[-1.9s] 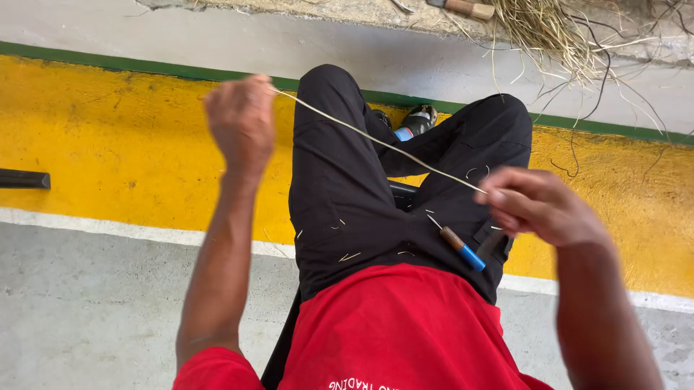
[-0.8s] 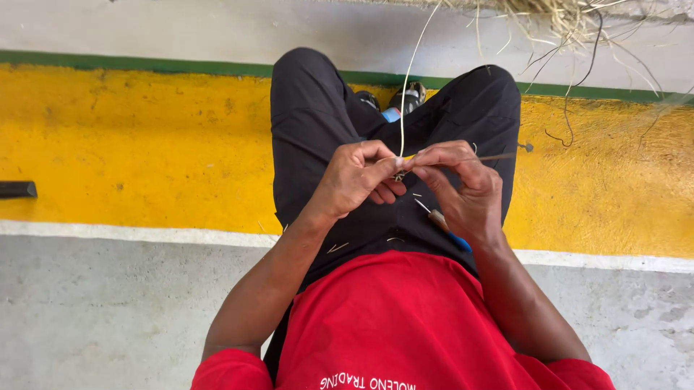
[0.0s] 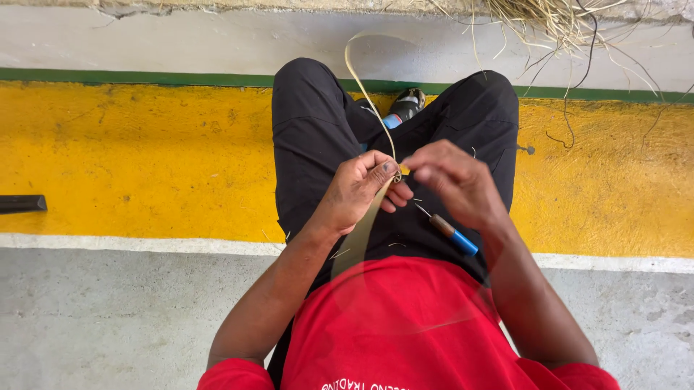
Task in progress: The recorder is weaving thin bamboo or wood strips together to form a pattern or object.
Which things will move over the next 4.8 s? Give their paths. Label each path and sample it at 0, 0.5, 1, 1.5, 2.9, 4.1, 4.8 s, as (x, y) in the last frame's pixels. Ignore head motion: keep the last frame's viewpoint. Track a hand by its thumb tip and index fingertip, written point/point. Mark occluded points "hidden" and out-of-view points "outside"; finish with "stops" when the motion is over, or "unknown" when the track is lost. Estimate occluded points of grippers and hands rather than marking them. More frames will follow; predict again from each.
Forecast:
small woven knot: (397, 175) (404, 183) (394, 181) (415, 209) (412, 189) (339, 152) (388, 175)
long thin bamboo strip: (356, 70) (170, 152) (296, 84) (462, 138) (461, 46) (335, 52) (376, 83)
left hand: (391, 161)/(400, 171) (394, 169)/(403, 179) (384, 162)/(397, 171) (409, 192)/(422, 203) (414, 186)/(415, 173) (334, 147)/(332, 149) (388, 165)/(389, 174)
right hand: (417, 175)/(410, 161) (412, 186)/(412, 176) (549, 91)/(550, 92) (488, 76)/(483, 109) (426, 118)/(423, 150) (546, 121)/(556, 109) (397, 182)/(402, 175)

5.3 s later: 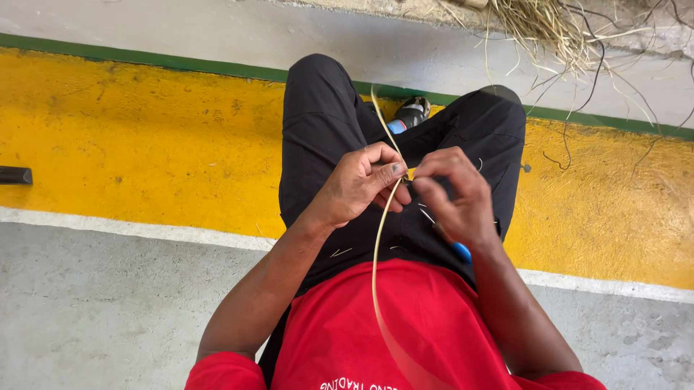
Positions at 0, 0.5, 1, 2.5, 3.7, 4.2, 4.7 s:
small woven knot: (403, 177) (403, 187) (421, 189) (436, 212) (261, 128) (378, 154) (393, 172)
long thin bamboo strip: (376, 260) (223, 50) (371, 99) (453, 78) (488, 101) (559, 113) (426, 89)
left hand: (400, 163)/(403, 172) (391, 173)/(401, 182) (413, 174)/(418, 181) (428, 207)/(435, 212) (267, 131)/(262, 131) (374, 146)/(376, 152) (393, 161)/(395, 170)
right hand: (415, 181)/(418, 171) (491, 142)/(486, 142) (439, 158)/(414, 177) (434, 145)/(430, 175) unknown

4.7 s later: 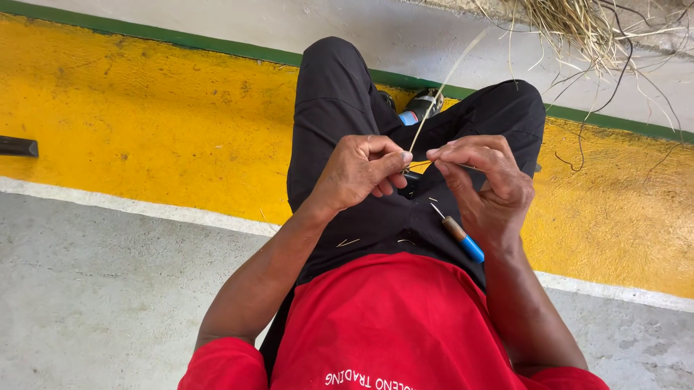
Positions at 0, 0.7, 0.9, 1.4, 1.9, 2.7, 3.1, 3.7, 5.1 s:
small woven knot: (406, 166) (404, 163) (404, 165) (405, 173) (437, 191) (446, 204) (431, 198) (441, 218) (282, 89)
long thin bamboo strip: (447, 81) (465, 61) (429, 77) (482, 148) (471, 107) (472, 60) (456, 131) (478, 137) (478, 142)
left hand: (407, 154)/(407, 164) (405, 150)/(406, 164) (401, 149)/(408, 161) (399, 154)/(407, 169) (438, 170)/(443, 180) (444, 180)/(442, 203) (436, 177)/(434, 198) (435, 218)/(443, 211) (283, 90)/(281, 85)
right hand: (435, 161)/(443, 155) (408, 173)/(409, 165) (421, 165)/(422, 149) (558, 122)/(563, 121) (464, 120)/(457, 144) (458, 103)/(456, 128) (477, 81)/(466, 112) (520, 57)/(501, 93) (555, 190)/(538, 186)

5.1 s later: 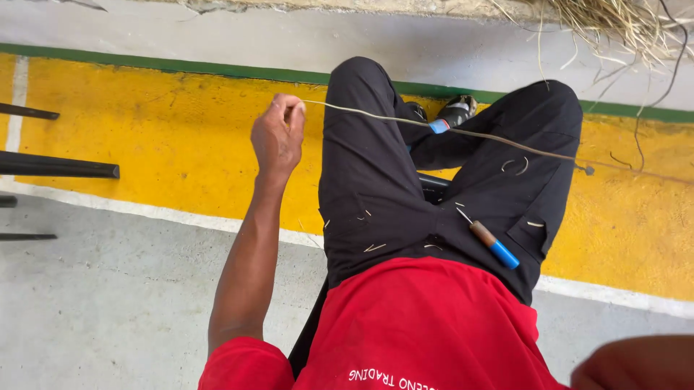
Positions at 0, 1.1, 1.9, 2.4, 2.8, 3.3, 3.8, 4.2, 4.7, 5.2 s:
small woven knot: (300, 104) (417, 172) (422, 169) (421, 164) (425, 164) (425, 165) (417, 208) (433, 191) (435, 200) (431, 212)
long thin bamboo strip: (488, 136) (627, 147) (426, 133) (471, 59) (524, 94) (488, 261) (384, 241) (340, 190) (392, 254) (497, 169)
left hand: (301, 105)/(299, 101) (414, 157)/(420, 166) (419, 160)/(421, 165) (415, 156)/(420, 160) (419, 158)/(424, 164) (415, 157)/(425, 161) (412, 193)/(418, 199) (426, 180)/(431, 185) (429, 188)/(434, 191) (424, 192)/(432, 202)
right hand: (567, 180)/(549, 176) (470, 163)/(479, 156) (420, 183)/(427, 173) (422, 175)/(429, 167) (422, 179)/(429, 169) (435, 171)/(438, 156) (514, 110)/(512, 113) (460, 161)/(439, 174) (464, 181)/(444, 182) (589, 96)/(570, 134)

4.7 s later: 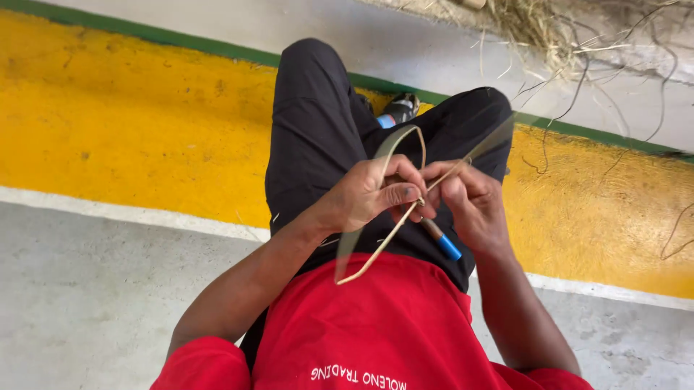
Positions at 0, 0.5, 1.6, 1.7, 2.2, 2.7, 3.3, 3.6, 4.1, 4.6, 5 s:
small woven knot: (420, 202) (418, 214) (431, 220) (430, 215) (421, 204) (414, 195) (392, 174) (390, 168) (398, 183) (397, 183) (405, 193)
long thin bamboo strip: (374, 255) (471, 175) (455, 93) (454, 82) (495, 81) (551, 140) (453, 121) (441, 106) (458, 126) (469, 131) (518, 169)
awl with blue and brown handle: (439, 236) (439, 236) (439, 236) (439, 236) (439, 236) (444, 232) (450, 226) (447, 220) (435, 216) (441, 223) (449, 233)
left hand: (415, 190)/(418, 193) (414, 193)/(418, 204) (426, 199)/(433, 209) (425, 197)/(438, 208) (422, 211)/(425, 205) (420, 211)/(416, 190) (394, 176)/(392, 168) (391, 173)/(388, 168) (399, 186)/(396, 179) (398, 188)/(395, 182) (404, 198)/(406, 187)
right hand: (449, 185)/(425, 184) (547, 114)/(527, 147) (439, 171)/(443, 198) (440, 170)/(443, 197) (444, 176)/(438, 199) (423, 190)/(427, 185) (425, 225)/(439, 211) (425, 228)/(430, 205) (418, 216)/(412, 192) (424, 211)/(407, 194) (429, 216)/(410, 202)

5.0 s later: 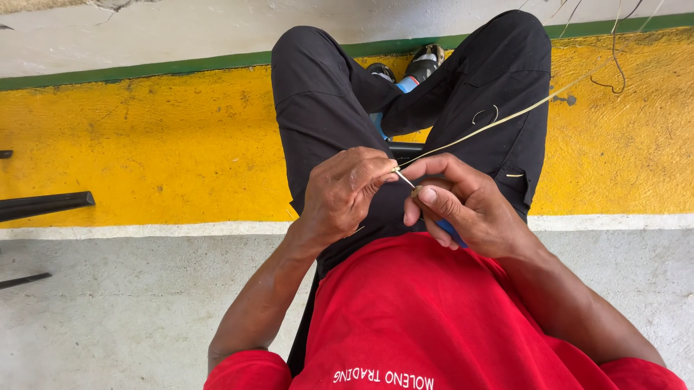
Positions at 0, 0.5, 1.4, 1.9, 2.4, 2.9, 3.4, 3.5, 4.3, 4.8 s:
small woven knot: (395, 169) (398, 164) (324, 136) (274, 114) (401, 142) (403, 147) stops
long thin bamboo strip: (520, 113) (479, 86) (415, 107) (316, 55) (483, 51) (498, 51) (526, 44) (538, 46) (540, 45) (508, 59)
left hand: (396, 174)/(393, 162) (398, 167)/(393, 159) (318, 142)/(315, 134) (274, 113)/(274, 112) (392, 149)/(400, 141) (394, 154)/(402, 146) stops
right hand: (427, 188)/(408, 176) (431, 175)/(420, 176) (529, 94)/(514, 90) (679, 81)/(678, 76) (420, 157)/(434, 152) (413, 162)/(424, 158) stops

